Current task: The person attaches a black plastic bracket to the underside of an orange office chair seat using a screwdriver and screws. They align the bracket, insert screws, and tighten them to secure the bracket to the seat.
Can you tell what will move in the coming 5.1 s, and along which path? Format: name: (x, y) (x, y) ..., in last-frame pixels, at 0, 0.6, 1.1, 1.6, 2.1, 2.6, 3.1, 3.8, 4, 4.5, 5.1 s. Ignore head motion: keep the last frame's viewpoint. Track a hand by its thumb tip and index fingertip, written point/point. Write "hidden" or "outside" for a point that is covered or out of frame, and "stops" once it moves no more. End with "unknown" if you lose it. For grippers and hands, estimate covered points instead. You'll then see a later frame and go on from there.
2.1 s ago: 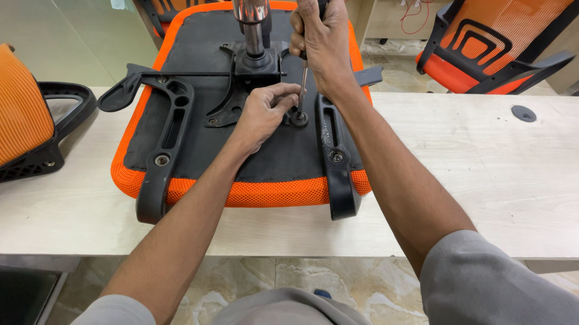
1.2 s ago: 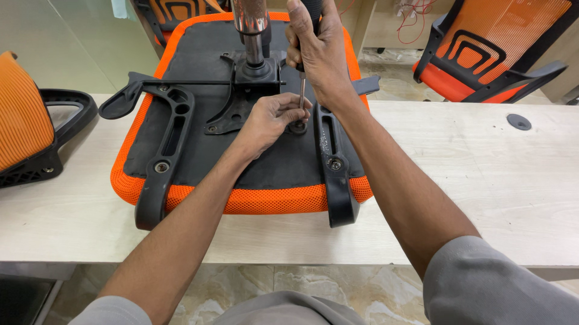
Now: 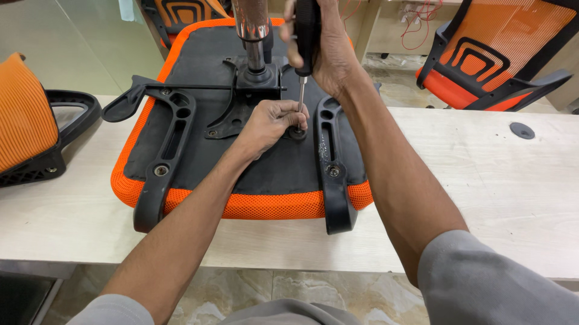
black-handled screwdriver: (304, 65) (294, 48) (305, 51) (305, 55) (309, 56) (310, 57) (307, 58) (309, 60) (311, 59) (304, 61) (316, 62)
right hand: outside/(296, 22) (290, 41)/(281, 51) (293, 59)/(295, 53) (292, 59)/(304, 55) (298, 65)/(304, 56) (299, 67)/(302, 57) (296, 69)/(305, 59) (295, 70)/(302, 62) (300, 69)/(299, 59) (294, 71)/(303, 63) (297, 70)/(313, 66)

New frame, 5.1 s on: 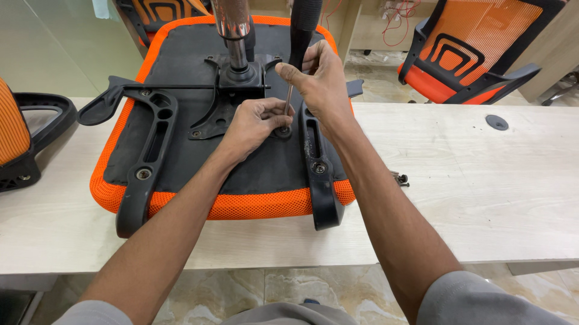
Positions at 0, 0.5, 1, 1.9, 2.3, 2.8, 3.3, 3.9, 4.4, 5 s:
black-handled screwdriver: (297, 58) (293, 57) (287, 57) (283, 57) (298, 59) (298, 58) (292, 59) (282, 58) stops
right hand: (278, 66)/(295, 62) (276, 66)/(288, 62) (279, 67)/(282, 61) (277, 67)/(271, 58) (268, 63)/(284, 63) (282, 65)/(289, 61) (289, 67)/(287, 57) (277, 66)/(275, 54) (281, 56)/(272, 50) (278, 69)/(270, 59)

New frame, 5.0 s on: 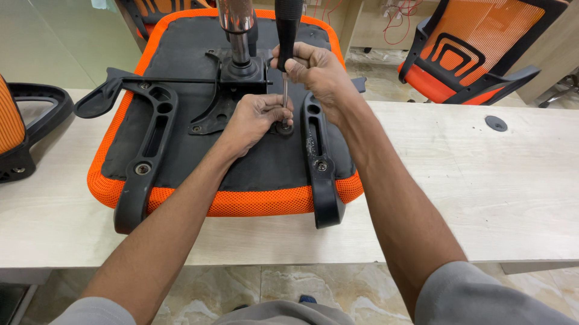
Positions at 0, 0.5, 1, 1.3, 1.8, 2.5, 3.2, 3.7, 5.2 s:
black-handled screwdriver: (285, 56) (286, 56) (287, 56) (293, 56) (279, 58) (287, 42) (288, 45) (289, 53) (297, 53)
right hand: (282, 64)/(274, 54) (286, 56)/(277, 51) (285, 54)/(272, 47) (285, 55)/(279, 47) (276, 59)/(266, 59) (282, 51)/(273, 53) (285, 52)/(275, 54) (293, 50)/(279, 62) (289, 53)/(280, 59)

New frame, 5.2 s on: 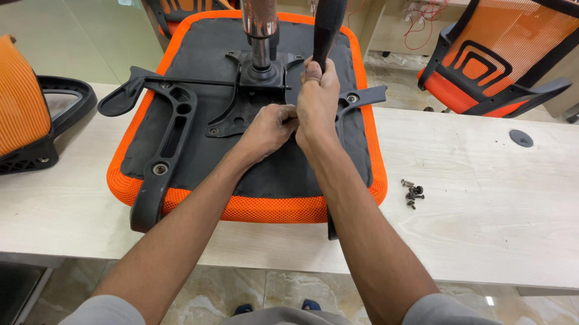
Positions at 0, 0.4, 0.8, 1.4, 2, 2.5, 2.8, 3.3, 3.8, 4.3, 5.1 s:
black-handled screwdriver: (319, 58) (313, 60) (311, 58) (306, 60) (312, 50) (306, 54) (311, 54) (309, 56) (301, 57) (298, 53) (314, 50)
right hand: (311, 58)/(302, 63) (310, 57)/(302, 63) (312, 59)/(298, 65) (303, 60)/(292, 67) (315, 44)/(302, 52) (308, 44)/(293, 53) (305, 52)/(296, 61) (308, 38)/(294, 47) (292, 40)/(287, 54) (287, 63)/(284, 58) (297, 24)/(301, 61)

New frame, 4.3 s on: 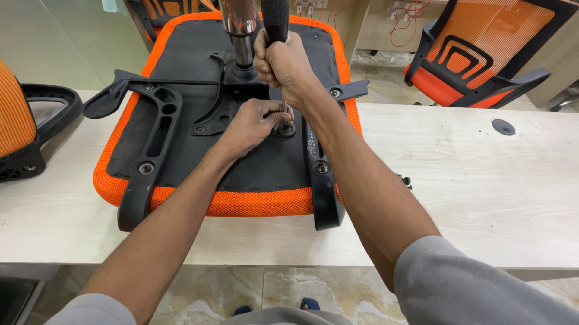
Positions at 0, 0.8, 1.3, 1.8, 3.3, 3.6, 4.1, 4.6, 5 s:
black-handled screwdriver: (280, 51) (295, 47) (292, 57) (300, 52) (393, 116) (383, 175) (394, 203) (370, 190) (371, 192)
left hand: (290, 117)/(291, 118) (290, 116)/(293, 113) (292, 116)/(293, 118) (290, 120)/(293, 113) (286, 102)/(289, 112) (309, 106)/(311, 117) (450, 208)/(443, 203) (378, 221)/(379, 205) (377, 236)/(376, 217)
right hand: (269, 60)/(266, 55) (276, 23)/(283, 58) (266, 23)/(274, 49) (282, 17)/(279, 49) (401, 93)/(397, 103) (389, 162)/(391, 165) (379, 187)/(379, 185) (375, 201)/(381, 189) (403, 190)/(413, 190)

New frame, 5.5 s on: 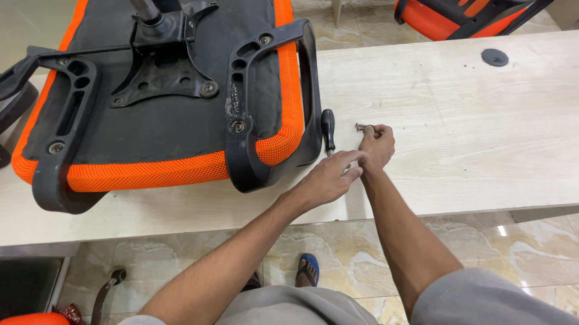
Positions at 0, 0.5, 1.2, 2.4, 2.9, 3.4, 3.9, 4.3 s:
small dark screw: (374, 133) (290, 43) (113, 86) (103, 94) (103, 95) (107, 91) (101, 94) (100, 93)
left hand: (361, 171)/(366, 156) (282, 57)/(296, 43) (75, 90)/(80, 83) (101, 100)/(103, 89) (99, 98)/(99, 91) (91, 96)/(98, 90) stops
right hand: (367, 126)/(371, 129) (279, 23)/(280, 16) (103, 76)/(102, 72) (105, 93)/(106, 85) (104, 97)/(121, 93) (105, 89)/(111, 86) (106, 95)/(113, 89) (102, 93)/(120, 85)

